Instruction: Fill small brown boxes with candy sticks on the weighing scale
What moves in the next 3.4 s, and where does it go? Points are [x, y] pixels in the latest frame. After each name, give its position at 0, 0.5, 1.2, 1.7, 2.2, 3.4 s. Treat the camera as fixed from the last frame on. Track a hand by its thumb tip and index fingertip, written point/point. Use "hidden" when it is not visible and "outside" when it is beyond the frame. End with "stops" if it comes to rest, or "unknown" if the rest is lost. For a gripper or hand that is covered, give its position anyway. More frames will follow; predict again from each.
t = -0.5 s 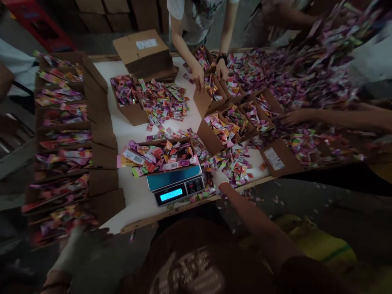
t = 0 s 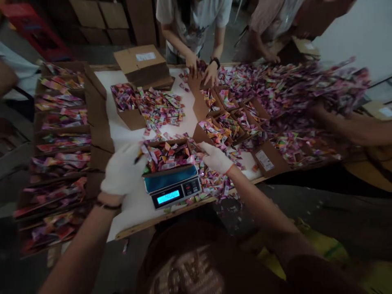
small brown box of candy sticks: [168, 157] [163, 159] [160, 157] [141, 141] [122, 125] [126, 124]
small brown box of candy sticks: [213, 134] [211, 136] [213, 136] [214, 137] [166, 153] [181, 154]
left hand: [144, 153]/[146, 150] [162, 154]/[165, 153] [159, 171]/[164, 161] unknown
right hand: [196, 155]/[190, 147] [210, 143]/[208, 135] [213, 151]/[212, 144] [214, 150]/[213, 149] [181, 169]/[174, 171] [210, 143]/[203, 137]

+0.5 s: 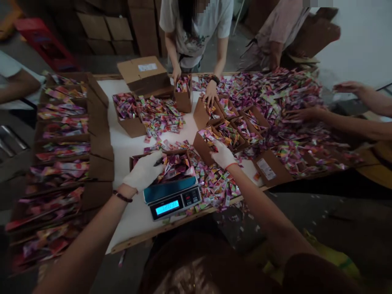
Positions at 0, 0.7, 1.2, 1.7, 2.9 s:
small brown box of candy sticks: [163, 167] [160, 166] [142, 149] [124, 133] [126, 136]
small brown box of candy sticks: [211, 145] [214, 145] [215, 146] [166, 163] [181, 165]
left hand: [162, 163]/[165, 162] [158, 181]/[164, 170] unknown
right hand: [211, 152]/[209, 143] [214, 160]/[213, 152] [214, 159]/[214, 158] [181, 179]/[174, 181] [210, 154]/[203, 148]

